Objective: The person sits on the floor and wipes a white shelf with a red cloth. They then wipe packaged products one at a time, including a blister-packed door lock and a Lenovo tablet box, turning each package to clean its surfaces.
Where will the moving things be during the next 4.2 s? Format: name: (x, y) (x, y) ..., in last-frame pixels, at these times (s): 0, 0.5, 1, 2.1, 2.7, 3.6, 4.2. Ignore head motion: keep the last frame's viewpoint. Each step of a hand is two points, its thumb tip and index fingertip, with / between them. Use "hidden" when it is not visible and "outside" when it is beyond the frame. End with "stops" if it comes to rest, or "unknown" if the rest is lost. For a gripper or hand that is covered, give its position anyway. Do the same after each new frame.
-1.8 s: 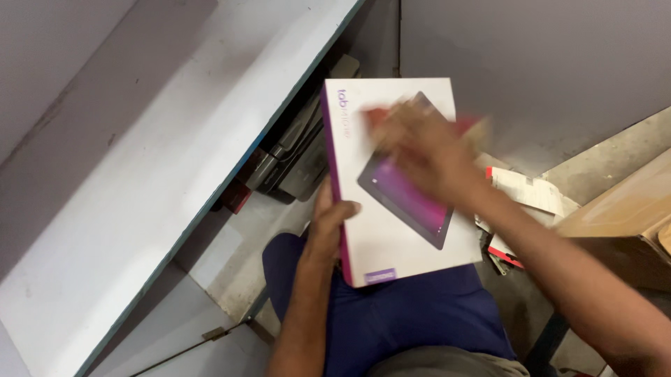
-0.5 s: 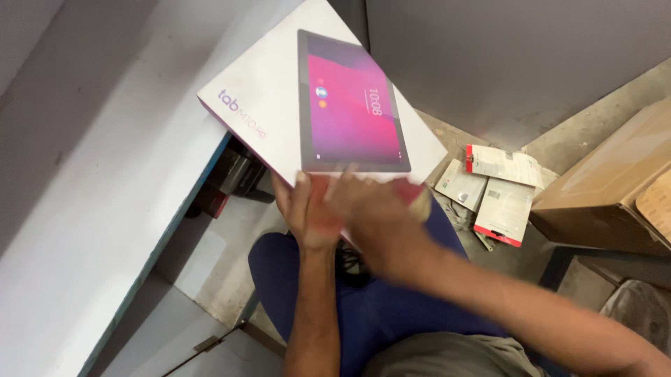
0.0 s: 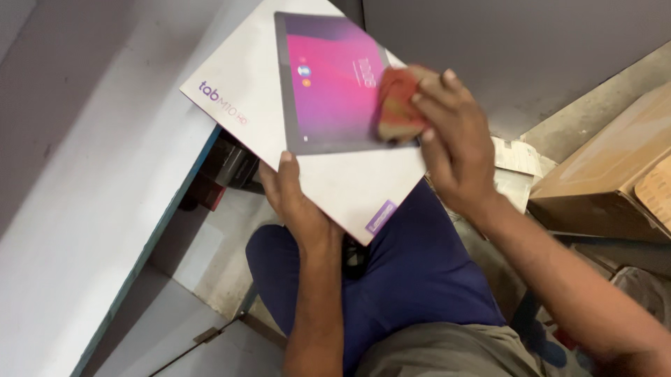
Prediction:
white Lenovo tablet box: (312, 110) (328, 99) (373, 161) (274, 112) (668, 88) hidden hidden
red and tan cloth: (404, 105) (432, 74) (402, 21) (458, 122) (531, 274) (624, 176) (335, 99)
left hand: (290, 159)/(283, 138) (297, 153)/(284, 130) (356, 204)/(319, 166) (320, 212)/(260, 208) (542, 205)/(529, 152) (519, 209)/(504, 174) (269, 197)/(268, 186)
right hand: (424, 136)/(413, 102) (442, 120)/(430, 81) (382, 75)/(370, 32) (477, 112)/(430, 99) (545, 244)/(507, 225) outside/(635, 141) (336, 108)/(328, 103)

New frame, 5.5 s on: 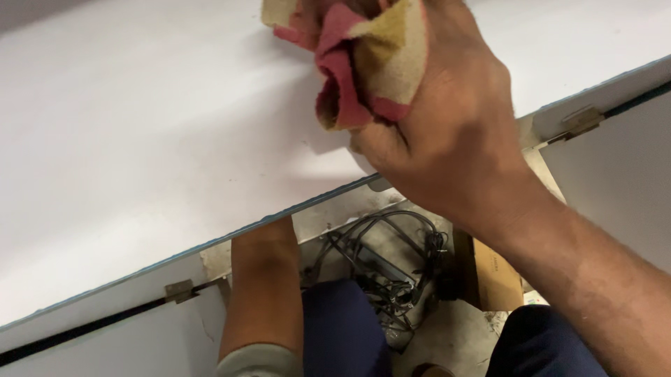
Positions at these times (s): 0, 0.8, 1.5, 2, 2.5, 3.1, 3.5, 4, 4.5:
red and tan cloth: (356, 58) (378, 29) (629, 127) outside outside outside outside (645, 282) outside
red blister pack: hidden (281, 222) (410, 310) outside outside outside outside (598, 244) (554, 284)
black power adapter with coiled cord: hidden (271, 249) (320, 350) outside (569, 286) (619, 327) outside (622, 316) outside
left hand: (254, 95)/(260, 96) (254, 223)/(259, 224) (316, 365)/(324, 333) outside outside/(620, 321) outside/(636, 367) outside (626, 358)/(614, 355) outside
right hand: (356, 105)/(368, 49) (367, 60)/(364, 34) (601, 105)/(571, 81) outside/(631, 375) outside outside outside (620, 261)/(616, 249) outside

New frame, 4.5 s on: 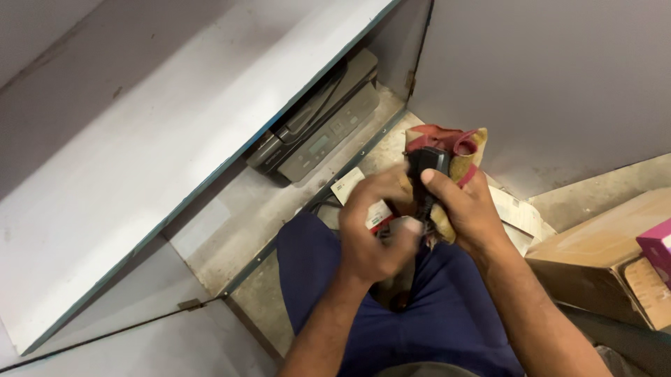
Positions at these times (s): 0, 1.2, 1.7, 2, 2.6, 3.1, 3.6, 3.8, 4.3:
red and tan cloth: (453, 152) (375, 181) (359, 186) (388, 164) (367, 191) (400, 201) (525, 155) (537, 168) (508, 151)
red blister pack: (359, 197) (359, 197) (359, 197) (359, 197) (359, 197) (359, 197) (359, 197) (350, 168) (338, 121)
black power adapter with coiled cord: (428, 180) (385, 242) (370, 242) (373, 211) hidden hidden (492, 174) (510, 191) (485, 205)
left hand: (409, 210)/(391, 181) (348, 185)/(382, 159) (339, 186)/(368, 161) (355, 187)/(379, 176) (341, 192)/(350, 200) (398, 189)/(384, 168) (353, 196)/(336, 207) (351, 201)/(347, 209) (331, 184)/(339, 177)
right hand: (425, 176)/(419, 155) (371, 202)/(363, 173) (374, 182)/(369, 151) (402, 146)/(388, 135) (364, 194)/(363, 188) (402, 199)/(400, 207) (541, 151)/(515, 163) (541, 165)/(532, 174) (532, 143)/(514, 148)

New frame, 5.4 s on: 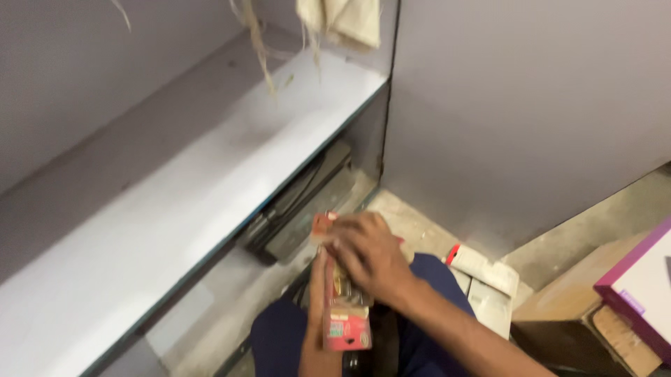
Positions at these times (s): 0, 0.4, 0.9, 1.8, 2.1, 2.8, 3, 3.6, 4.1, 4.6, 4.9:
red and tan cloth: (346, 232) (373, 300) (341, 225) (366, 275) (356, 326) (294, 188) (263, 198) hidden hidden hidden hidden
red blister pack: (344, 285) (323, 301) (300, 269) (315, 239) (313, 207) hidden hidden hidden hidden hidden hidden
left hand: (327, 263)/(338, 233) (301, 239)/(340, 229) (319, 273)/(343, 259) (297, 255)/(322, 210) (287, 225)/(307, 186) (239, 237)/(289, 233) (230, 241)/(286, 243) unknown
right hand: (341, 244)/(335, 227) (334, 333)/(318, 327) (344, 237)/(339, 230) (369, 284)/(369, 272) (354, 327)/(353, 309) (295, 231)/(282, 184) (251, 290)/(230, 212) unknown

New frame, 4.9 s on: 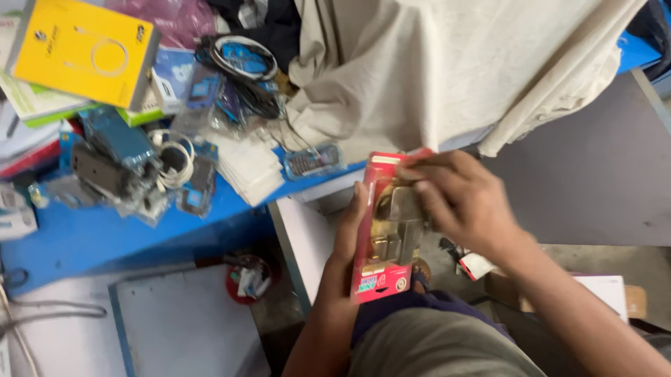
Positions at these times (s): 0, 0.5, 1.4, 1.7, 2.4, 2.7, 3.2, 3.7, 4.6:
red and tan cloth: (419, 163) (424, 170) (533, 190) (518, 160) (579, 223) (533, 171) (541, 120) (575, 133) (575, 223)
red blister pack: (388, 226) (407, 200) (455, 191) (458, 229) (478, 191) (483, 210) (476, 214) (495, 205) (517, 172)
left hand: (354, 185)/(399, 170) (381, 139)/(415, 140) (423, 144)/(484, 134) (437, 176)/(473, 167) (447, 142)/(467, 143) (464, 150)/(492, 152) (465, 138)/(496, 139) (487, 136)/(522, 143) (485, 139)/(553, 126)
right hand: (426, 183)/(414, 163) (412, 211)/(405, 184) (533, 205)/(528, 185) (531, 175)/(524, 150) (585, 239)/(571, 217) (533, 208)/(533, 173) (527, 164)/(538, 121) (555, 174)/(560, 144) (573, 196)/(568, 171)

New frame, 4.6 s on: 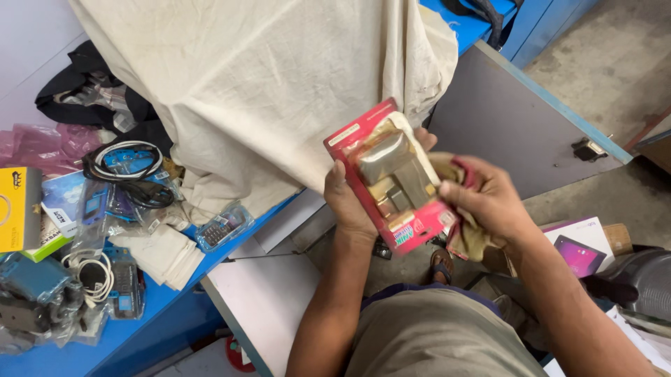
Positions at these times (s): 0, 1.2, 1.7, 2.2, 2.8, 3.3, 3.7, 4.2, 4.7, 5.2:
red and tan cloth: (463, 199) (409, 141) (384, 207) (444, 179) (434, 145) (456, 150) (429, 207) (416, 223) (398, 158) (526, 136)
red blister pack: (390, 176) (387, 192) (356, 153) (369, 190) (390, 207) (374, 199) (378, 177) (411, 158) (423, 196) (399, 174)
left hand: (334, 165)/(396, 128) (360, 158)/(393, 130) (317, 133)/(356, 113) (332, 147)/(375, 127) (360, 157)/(413, 145) (356, 156)/(390, 141) (337, 137)/(366, 130) (403, 141)/(390, 124) (385, 177)/(406, 151) (370, 156)/(395, 143)
right hand: (448, 178)/(443, 154) (418, 159)/(412, 133) (391, 228)/(390, 199) (440, 190)/(437, 169) (432, 169)/(430, 151) (458, 143)/(454, 135) (427, 227)/(428, 199) (444, 240)/(436, 215) (403, 182)/(407, 132) (513, 147)/(534, 125)

